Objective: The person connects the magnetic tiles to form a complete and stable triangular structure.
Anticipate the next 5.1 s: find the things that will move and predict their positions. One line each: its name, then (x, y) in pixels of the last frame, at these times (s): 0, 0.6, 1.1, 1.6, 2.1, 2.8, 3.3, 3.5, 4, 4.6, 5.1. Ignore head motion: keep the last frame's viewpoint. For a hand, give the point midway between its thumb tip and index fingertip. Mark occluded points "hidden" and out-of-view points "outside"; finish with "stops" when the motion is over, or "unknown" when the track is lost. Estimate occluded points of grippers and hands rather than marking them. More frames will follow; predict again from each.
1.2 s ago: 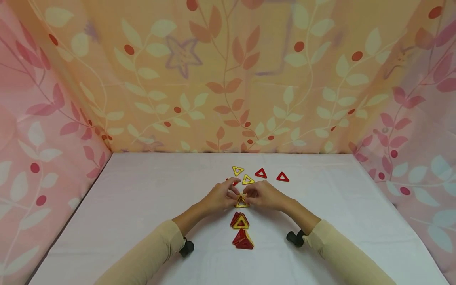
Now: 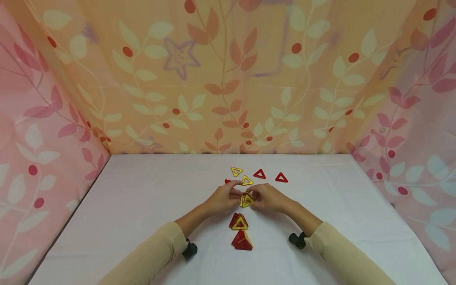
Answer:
red triangle tile: (229, 183) (231, 183) (230, 184) (230, 191) (232, 196) (236, 198) (236, 198) (236, 198) (238, 197) (240, 198) (242, 197)
left hand: (241, 194) (233, 181) (229, 180) (231, 187) (232, 192) (236, 196) (235, 194) (236, 193) (238, 191) (241, 191) (243, 193)

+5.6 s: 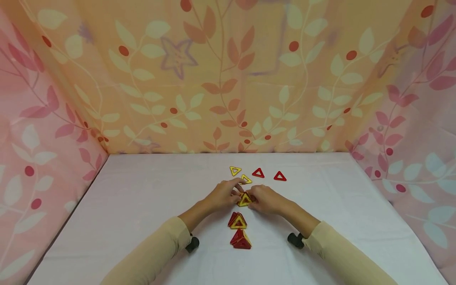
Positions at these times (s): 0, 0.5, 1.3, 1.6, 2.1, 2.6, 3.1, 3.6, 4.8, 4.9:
yellow and red tile pyramid: (244, 199) (243, 201) (236, 204) stops
yellow triangle tile: (235, 170) (235, 170) (235, 170) (235, 170) (235, 170) (235, 170) (235, 170) (235, 170) (231, 185) (231, 186)
left hand: (243, 192) (243, 193) (236, 196) (235, 198) (233, 196) (229, 178) (228, 168) (234, 170) (230, 180) (230, 180)
right hand: (245, 203) (243, 203) (237, 204) (237, 205) (239, 202) (247, 185) (245, 181) (245, 181) (243, 187) (243, 188)

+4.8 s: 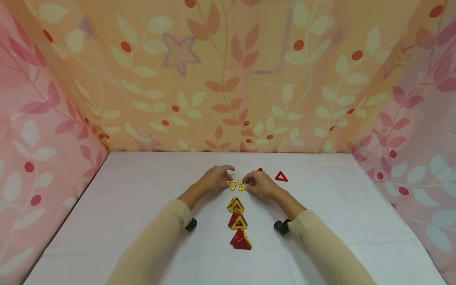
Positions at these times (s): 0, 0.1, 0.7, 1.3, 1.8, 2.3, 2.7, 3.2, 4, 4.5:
right hand: (244, 187) (244, 188) (241, 191) (241, 192) (241, 192) (241, 192) (241, 192) (241, 192) (250, 180) (260, 168)

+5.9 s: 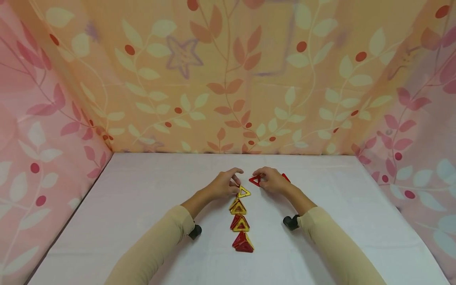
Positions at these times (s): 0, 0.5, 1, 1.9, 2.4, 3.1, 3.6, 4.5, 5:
red triangle tile: (255, 180) (250, 183) (249, 185) (247, 187) (247, 186) (245, 187) (243, 188) stops
right hand: (256, 180) (251, 183) (251, 184) (249, 184) (248, 182) (245, 187) stops

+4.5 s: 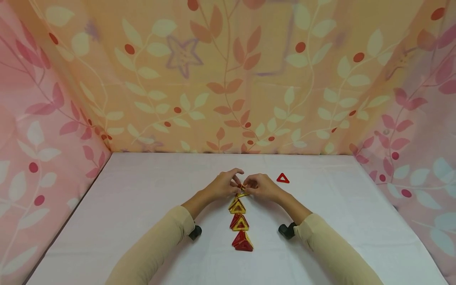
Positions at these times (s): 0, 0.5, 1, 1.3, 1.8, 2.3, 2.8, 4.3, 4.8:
red triangle tile: (283, 178) (283, 178) (283, 178) (283, 178) (283, 179) (283, 179) (282, 184) (255, 190) (251, 190)
right hand: (243, 190) (242, 188) (242, 187) (243, 186) (270, 175) (285, 177) (283, 183) (256, 192) (252, 192)

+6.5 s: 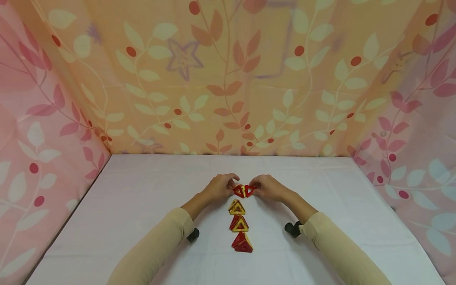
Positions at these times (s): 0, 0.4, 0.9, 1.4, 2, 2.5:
right hand: (251, 190) (249, 189) (246, 189) stops

